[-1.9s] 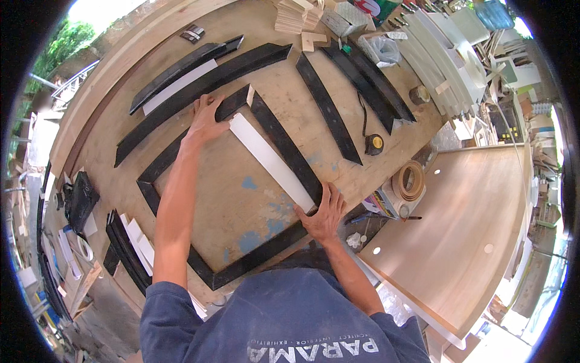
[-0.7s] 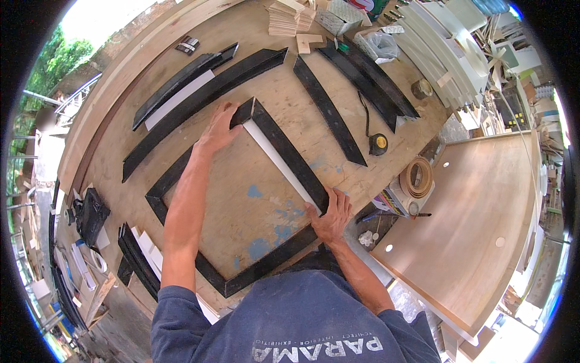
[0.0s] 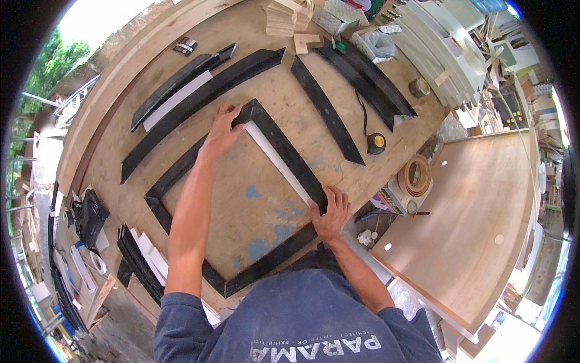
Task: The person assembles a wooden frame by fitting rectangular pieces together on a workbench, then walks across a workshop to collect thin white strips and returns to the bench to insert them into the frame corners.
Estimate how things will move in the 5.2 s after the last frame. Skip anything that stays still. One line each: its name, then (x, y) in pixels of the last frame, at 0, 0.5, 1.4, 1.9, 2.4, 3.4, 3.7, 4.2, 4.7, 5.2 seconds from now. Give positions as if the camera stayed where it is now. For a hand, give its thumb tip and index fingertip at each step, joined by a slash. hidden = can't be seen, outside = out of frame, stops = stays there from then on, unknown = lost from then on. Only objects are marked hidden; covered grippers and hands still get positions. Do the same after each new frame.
black mitered frame piece: (288, 152) (288, 153) (296, 163) (297, 162) (294, 159) (283, 173) stops
black mitered frame piece: (188, 159) (186, 159) (170, 176) (168, 174) (196, 151) stops
white strip: hidden hidden hidden hidden hidden (163, 301) (200, 327) (231, 309) (233, 298) (236, 295)
left hand: (243, 127)/(241, 105) (241, 128)/(250, 96) (238, 132)/(260, 102) (240, 127)/(256, 98) (285, 201)/(283, 181) (201, 298)/(186, 303) (227, 266)/(212, 252) (265, 255)/(251, 240) (272, 268)/(259, 254) (271, 268)/(258, 255)
right hand: (309, 202)/(326, 187) (311, 204)/(325, 186) (331, 229)/(335, 195) (332, 227)/(328, 198) (334, 222)/(331, 193) (288, 192)/(281, 178) (314, 168)/(313, 154) (304, 198)/(302, 181) (310, 239)/(294, 227) (309, 241)/(294, 228)

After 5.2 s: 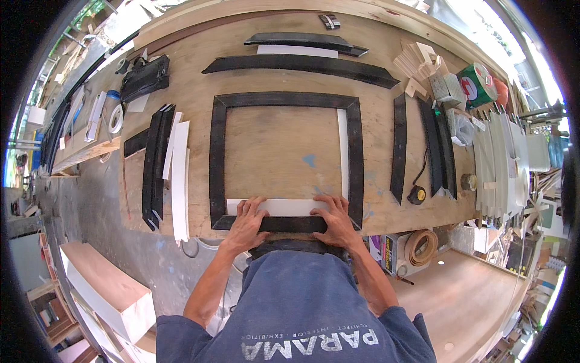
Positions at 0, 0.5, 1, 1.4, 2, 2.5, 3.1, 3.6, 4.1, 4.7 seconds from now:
white strip: (180, 177) (180, 177) (180, 177) (180, 177) (180, 177) (182, 171) (222, 140) (271, 159) (278, 152) (297, 130)
white strip: (183, 213) (183, 213) (183, 213) (183, 213) (183, 213) (183, 213) (183, 213) (183, 213) (179, 195) (184, 188)
left hand: (267, 235)/(267, 215) (267, 235)/(268, 214) (267, 234)/(264, 211) (265, 234)/(265, 210) (274, 235)/(267, 204) (191, 201)/(174, 196) (236, 184)/(219, 175) (224, 177)/(208, 170) (200, 176)/(183, 173) (193, 191)/(177, 184)
right hand: (316, 235)/(314, 215) (316, 233)/(313, 214) (318, 233)/(319, 213) (317, 232)/(318, 212) (311, 232)/(316, 206) (305, 212)/(309, 195) (245, 184)/(242, 179) (291, 174)/(290, 164) (311, 181)/(312, 155) (316, 145)/(314, 124)

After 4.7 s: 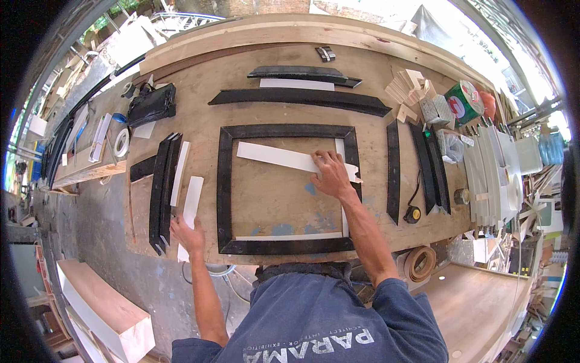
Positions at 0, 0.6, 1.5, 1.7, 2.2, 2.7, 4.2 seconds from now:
white strip: (297, 161) (326, 157) (273, 195) (277, 183) (270, 167) (305, 140) (318, 186)
left hand: (198, 219)/(182, 212) (197, 225)/(179, 217) (304, 196)/(299, 192) (303, 187)/(296, 184) (296, 165)/(290, 164) (306, 137)/(294, 145) (311, 202)/(307, 179)
right hand: (315, 175)/(313, 155) (352, 194)/(358, 173) (318, 194)/(325, 189) (317, 186)/(326, 181) (314, 165)/(321, 163) (324, 129)/(328, 132) (367, 161)/(358, 175)

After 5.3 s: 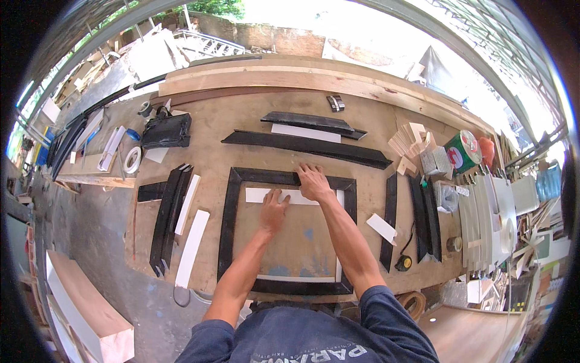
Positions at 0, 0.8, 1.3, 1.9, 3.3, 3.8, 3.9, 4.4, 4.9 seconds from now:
white strip: (283, 196) (277, 188) (276, 186) (286, 189) stops
white strip: (191, 248) (191, 248) (191, 248) (192, 245) (278, 232) (238, 195) (238, 201) (251, 225) (244, 225)
left hand: (284, 205)/(288, 197) (281, 198)/(284, 189) (276, 195)/(277, 190) (195, 261)/(183, 250) (267, 233)/(265, 231) (240, 221)/(228, 203) (243, 226)/(224, 209) (250, 236)/(235, 230) (233, 233)/(218, 229)
right hand: (304, 183)/(297, 171) (302, 192)/(293, 174) (303, 192)/(294, 173) (260, 211)/(256, 193) (284, 227)/(292, 224) (338, 206)/(345, 198) (314, 219)/(315, 218) (254, 232)/(256, 235) (240, 237)/(254, 229)

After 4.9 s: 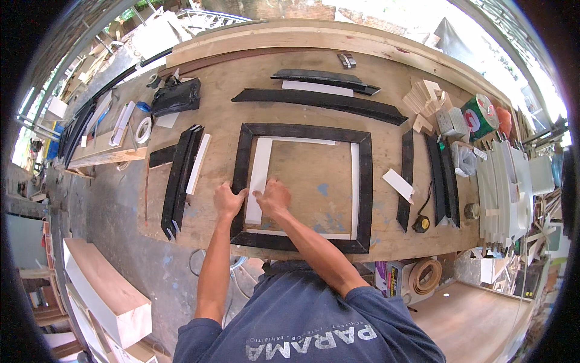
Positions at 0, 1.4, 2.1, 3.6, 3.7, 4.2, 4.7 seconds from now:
left hand: (248, 191)/(232, 187) (248, 184)/(228, 172) (252, 177)/(240, 163) (254, 229)/(231, 188) (251, 244)/(230, 203) (229, 255)/(227, 238) (229, 251)/(229, 239)
right hand: (254, 194)/(269, 186) (324, 163)/(326, 147) (314, 142)/(306, 127) (398, 343)/(391, 340) outside (370, 257)/(378, 236) (357, 260)/(354, 242)

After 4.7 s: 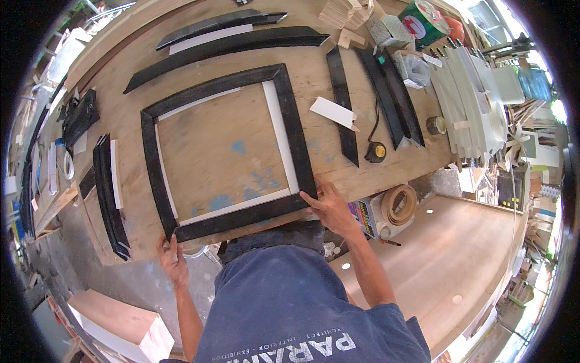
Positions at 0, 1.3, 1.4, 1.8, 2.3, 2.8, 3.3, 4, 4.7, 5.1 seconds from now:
black mitered frame piece: (298, 132) (297, 134) (296, 135) (291, 136) (288, 134) (288, 136) (285, 137) (281, 142) stops
black mitered frame piece: (245, 218) (261, 212) (231, 220) (225, 220) (225, 224) (228, 224) (228, 223) (227, 226) stops
left hand: (180, 245)/(175, 235) (272, 216)/(269, 196) (292, 213)/(294, 192) (292, 215)/(294, 195) (287, 217)/(291, 197) (287, 217)/(297, 197) (279, 218)/(297, 200) stops
right hand: (311, 210)/(300, 193) (309, 210)/(312, 199) (311, 209)/(313, 199) (299, 185)/(303, 167) (297, 182)/(299, 165) (303, 181)/(298, 168) (303, 181)/(297, 168) (293, 174)/(296, 162) (297, 170)/(300, 165) (298, 172)/(299, 165)

